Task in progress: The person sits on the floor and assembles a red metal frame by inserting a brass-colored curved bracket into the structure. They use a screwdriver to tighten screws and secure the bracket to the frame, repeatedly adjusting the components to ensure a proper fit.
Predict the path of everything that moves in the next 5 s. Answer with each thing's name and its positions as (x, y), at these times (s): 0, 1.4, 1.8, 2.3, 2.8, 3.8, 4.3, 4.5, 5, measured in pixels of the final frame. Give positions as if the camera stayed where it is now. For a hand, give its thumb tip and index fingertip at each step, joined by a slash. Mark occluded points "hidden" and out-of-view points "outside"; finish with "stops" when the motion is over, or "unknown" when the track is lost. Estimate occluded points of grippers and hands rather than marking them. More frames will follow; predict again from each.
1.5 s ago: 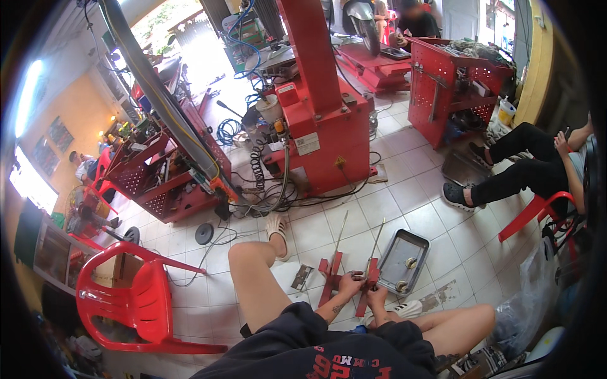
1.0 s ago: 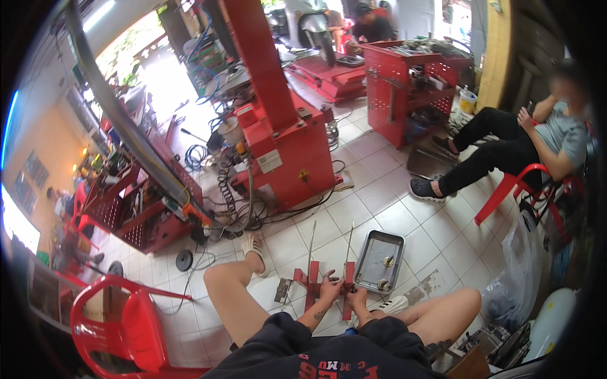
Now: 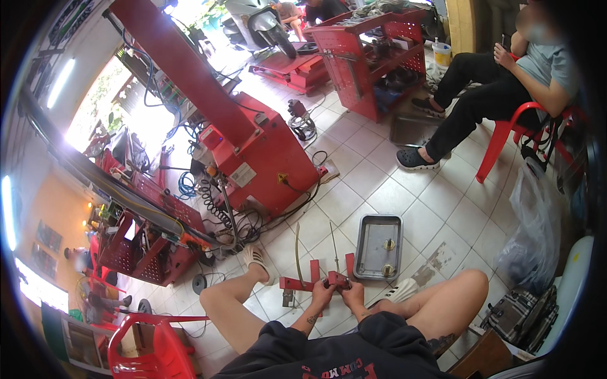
red metal frame with curved brass-colored arms: (318, 285) (328, 286) (326, 286) (329, 284) (341, 283) (331, 286) (321, 290) stops
left hand: (337, 282)/(336, 280) (343, 278)/(341, 278) (341, 280)/(340, 275) (339, 273)/(341, 279) (353, 272)/(354, 276) (347, 264)/(345, 262) (340, 276)/(344, 280) stops
right hand: (336, 287)/(343, 283) (345, 285)/(349, 286) (341, 285)/(348, 286) (347, 284)/(352, 285) (358, 281)/(361, 283) (355, 270)/(363, 257) (346, 290)/(343, 285) stops

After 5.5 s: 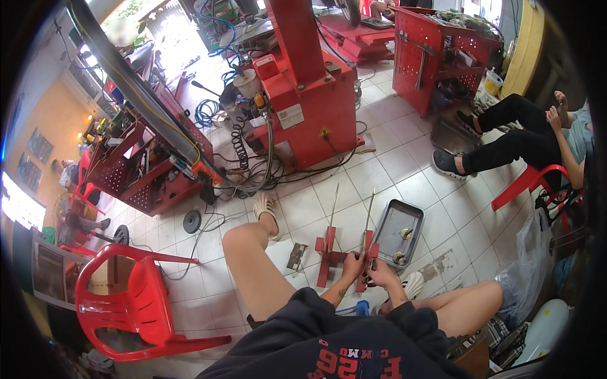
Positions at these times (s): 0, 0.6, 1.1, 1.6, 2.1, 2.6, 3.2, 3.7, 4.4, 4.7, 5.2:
black L-shaped hex key: (374, 265) (375, 262) (376, 259) (373, 258) (372, 261) (368, 261) (379, 256) (388, 252) stops
right hand: (366, 271)/(365, 262) (363, 276)/(378, 255) (375, 259)/(374, 256) (367, 257)/(367, 255) (366, 265)/(364, 259) (363, 268)/(365, 259) (370, 263)/(369, 259) (391, 234)/(390, 242) (396, 230)/(389, 243) (397, 229)/(389, 241) (400, 228)/(393, 240)

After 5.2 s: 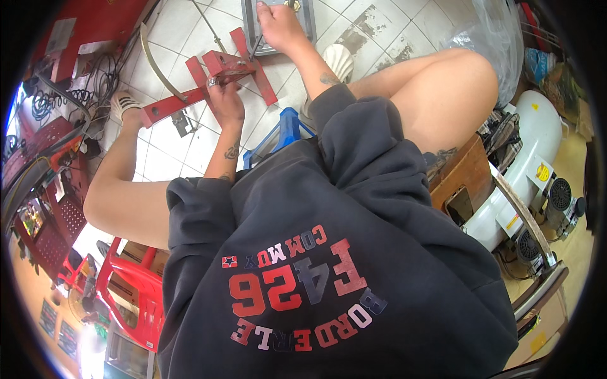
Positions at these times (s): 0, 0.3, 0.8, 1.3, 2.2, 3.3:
red metal frame with curved brass-colored arms: (206, 89) (205, 91) (209, 87) (208, 85) (207, 86) (246, 79)
black L-shaped hex key: (257, 43) (246, 48) (240, 45) (235, 44) (232, 43) hidden
left hand: (234, 75)/(230, 69) (250, 66)/(235, 65) (250, 64)/(230, 58) (249, 63)/(222, 55) (252, 61)/(222, 54) (280, 61)/(265, 52)
right hand: (259, 4)/(262, 25) (246, 11)/(251, 32) (226, 15)/(233, 32) (216, 11)/(226, 25) (219, 14)/(217, 24) (285, 84)/(281, 67)

